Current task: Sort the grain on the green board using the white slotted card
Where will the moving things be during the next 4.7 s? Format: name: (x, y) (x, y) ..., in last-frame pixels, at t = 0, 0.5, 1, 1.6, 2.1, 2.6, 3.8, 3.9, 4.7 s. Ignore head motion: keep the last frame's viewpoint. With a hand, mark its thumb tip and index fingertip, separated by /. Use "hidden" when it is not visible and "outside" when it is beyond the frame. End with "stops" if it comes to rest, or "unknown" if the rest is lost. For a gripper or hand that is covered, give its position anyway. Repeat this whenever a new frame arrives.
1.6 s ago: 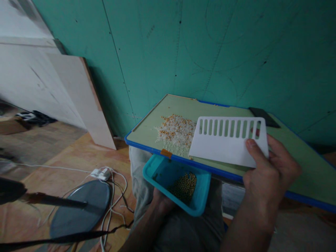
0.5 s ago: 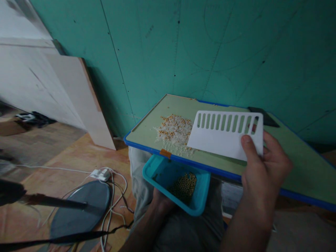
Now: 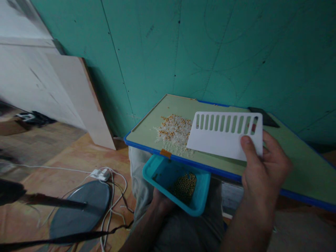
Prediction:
white slotted card: (226, 135) (224, 135) (223, 135) (223, 138) (222, 137) (231, 134) (228, 138) (228, 138) (239, 138)
right hand: (239, 134)/(248, 127) (238, 135)/(247, 126) (237, 135)/(245, 126) (239, 135)/(247, 126) (237, 136)/(244, 130) (244, 135)/(253, 132) (243, 134)/(254, 130) (243, 134)/(254, 131) (252, 136)/(264, 133)

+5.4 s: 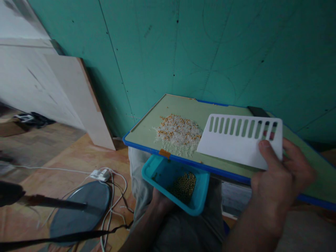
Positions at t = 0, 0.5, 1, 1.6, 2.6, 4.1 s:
white slotted card: (242, 141) (245, 143) (248, 146) (236, 135) (232, 135) (227, 135)
teal plastic container: (176, 184) (173, 181) (176, 182) (180, 188) stops

